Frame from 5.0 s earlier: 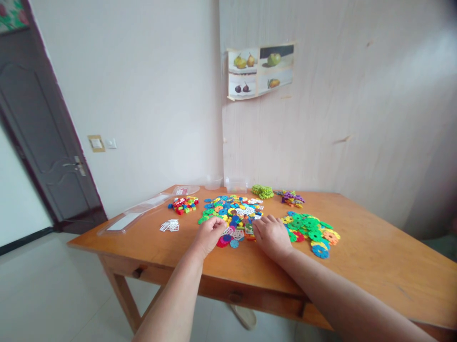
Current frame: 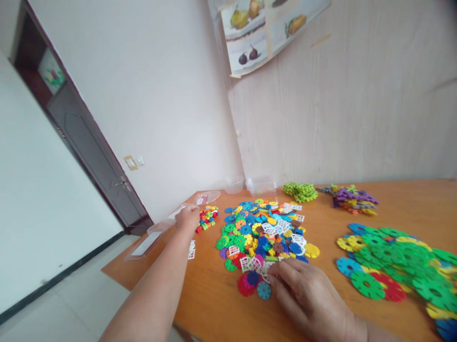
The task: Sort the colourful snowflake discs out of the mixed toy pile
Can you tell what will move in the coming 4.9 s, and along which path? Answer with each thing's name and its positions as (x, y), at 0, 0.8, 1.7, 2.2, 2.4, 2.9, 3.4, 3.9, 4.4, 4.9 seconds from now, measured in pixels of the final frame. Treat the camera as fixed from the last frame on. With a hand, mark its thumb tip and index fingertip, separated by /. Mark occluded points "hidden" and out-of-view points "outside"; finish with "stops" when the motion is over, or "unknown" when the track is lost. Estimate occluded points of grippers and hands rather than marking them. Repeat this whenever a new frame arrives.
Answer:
blue snowflake disc: hidden hidden (244, 226) (244, 225) (258, 225) (296, 241) (329, 233) (356, 226) (356, 226) hidden
orange snowflake disc: (240, 224) (240, 224) (240, 224) (240, 224) (240, 224) (240, 224) (239, 224) (238, 224) (237, 224) (269, 234)
left hand: (199, 209)/(200, 211) (245, 233)/(245, 224) (245, 231)/(244, 224) (245, 227)/(245, 222) (262, 228)/(259, 220) (293, 238)/(286, 226) (230, 218)/(231, 218) (242, 224)/(237, 221) (240, 225)/(238, 223) (266, 229)/(262, 225)
right hand: (274, 281)/(271, 286) (272, 279)/(280, 294) (275, 273)/(280, 285) (279, 267)/(281, 278) (281, 262)/(274, 240) (297, 245)/(290, 234) unknown

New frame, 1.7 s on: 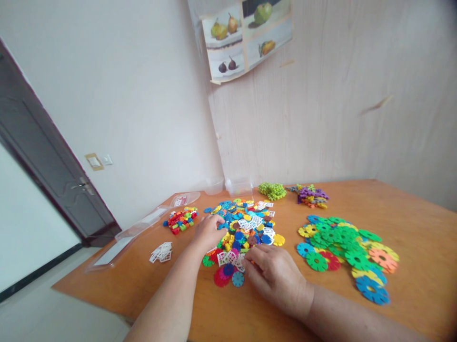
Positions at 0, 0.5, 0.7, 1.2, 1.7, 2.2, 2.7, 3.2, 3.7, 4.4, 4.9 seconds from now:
blue snowflake disc: (222, 226) (223, 224) (235, 223) (267, 234) (293, 225) (313, 219) (313, 219) hidden hidden hidden hidden
orange snowflake disc: (219, 224) (219, 224) (219, 224) (219, 224) (218, 224) (217, 224) (216, 224) (243, 229) (265, 232) (303, 223) (324, 218)
left hand: (223, 230)/(223, 224) (224, 226)/(223, 221) (239, 225)/(236, 219) (263, 230)/(259, 221) (209, 218)/(210, 219) (221, 224)/(216, 222) (219, 224)/(217, 223) (241, 225)/(238, 222) (252, 231)/(250, 227) (210, 221)/(210, 223) (224, 237)/(217, 234)
right hand: (248, 263)/(252, 274) (252, 258)/(253, 268) (253, 253)/(248, 234) (267, 237)/(261, 228) unknown

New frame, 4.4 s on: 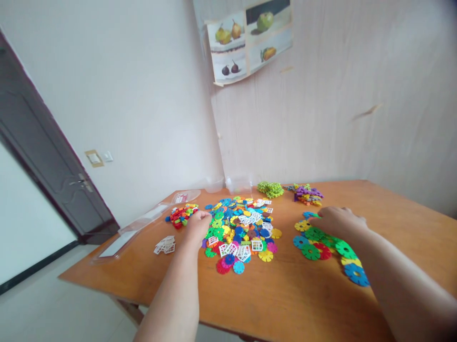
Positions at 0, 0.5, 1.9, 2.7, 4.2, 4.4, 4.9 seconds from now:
orange snowflake disc: (299, 218) (318, 214) (320, 220) hidden hidden hidden hidden
green snowflake disc: (213, 233) (218, 231) (248, 229) (298, 207) hidden hidden hidden
left hand: (211, 217)/(211, 218) (225, 231)/(218, 229) (245, 228)/(240, 224) (232, 213)/(231, 215) (210, 229)/(209, 224) (207, 225)/(208, 222) (213, 216)/(214, 213)
right hand: (311, 219)/(319, 222) (315, 222)/(316, 223) (261, 237)/(256, 221) (295, 211)/(298, 208) (302, 221)/(305, 216) (300, 221)/(302, 216) (294, 223)/(297, 215)

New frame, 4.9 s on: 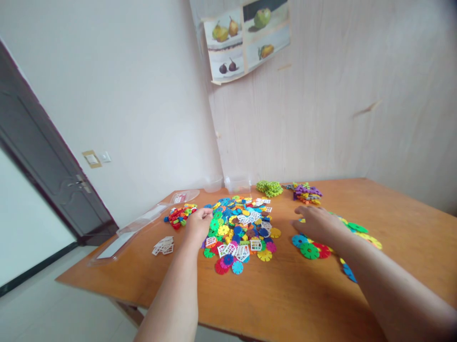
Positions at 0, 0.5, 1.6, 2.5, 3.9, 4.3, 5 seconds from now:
green snowflake disc: (216, 224) (219, 223) (227, 227) (252, 234) (310, 220) hidden hidden
left hand: (212, 215)/(213, 213) (218, 216)/(219, 217) (227, 231)/(225, 227) (249, 228)/(245, 222) (216, 222)/(211, 221) (217, 227)/(211, 223) (215, 225)/(213, 229)
right hand: (294, 222)/(296, 214) (287, 223)/(289, 215) (279, 226)/(280, 219) (256, 247)/(249, 224) (312, 224)/(311, 221) (314, 223)/(310, 219) (314, 221)/(311, 218)

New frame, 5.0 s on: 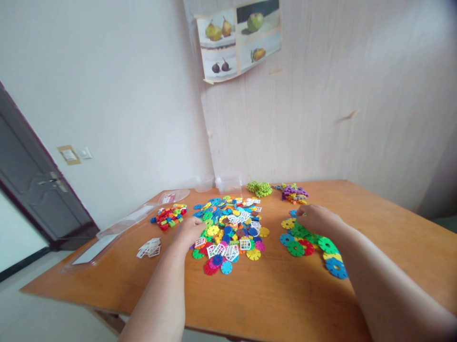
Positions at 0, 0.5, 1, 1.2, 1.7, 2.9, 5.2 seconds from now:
lime green snowflake disc: hidden (197, 219) (239, 230) (244, 235) (259, 227) (308, 217) hidden
left hand: (205, 226)/(203, 230) (194, 216)/(197, 222) (235, 222)/(233, 220) (242, 225)/(238, 225) (237, 220)/(234, 221) (200, 210)/(199, 213) (203, 221)/(199, 215)
right hand: (301, 220)/(298, 218) (291, 215)/(291, 210) (249, 245)/(244, 226) (246, 247)/(244, 232) (262, 234)/(257, 222) (307, 221)/(304, 221) (289, 221)/(291, 219)

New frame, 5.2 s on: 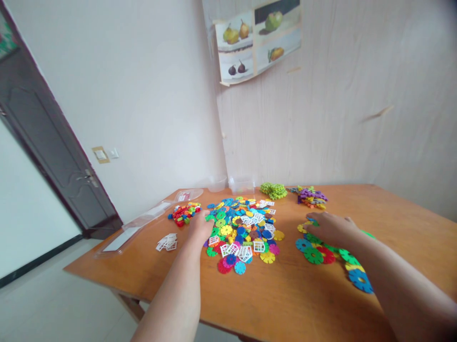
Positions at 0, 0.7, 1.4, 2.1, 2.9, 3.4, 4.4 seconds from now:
teal snowflake disc: (210, 217) (259, 230) (325, 217) hidden hidden hidden hidden
green snowflake disc: hidden hidden hidden hidden (210, 223) (212, 222) (231, 214)
left hand: (216, 220)/(212, 214) (258, 233)/(256, 220) (221, 207)/(220, 210) (207, 210)/(207, 211) (205, 211)/(206, 212) (215, 224)/(214, 217) (228, 210)/(228, 209)
right hand: (306, 225)/(308, 223) (265, 239)/(255, 232) (325, 214)/(330, 221) (316, 217)/(315, 220) (301, 239)/(298, 232) (300, 244)/(294, 230) (287, 231)/(282, 217)

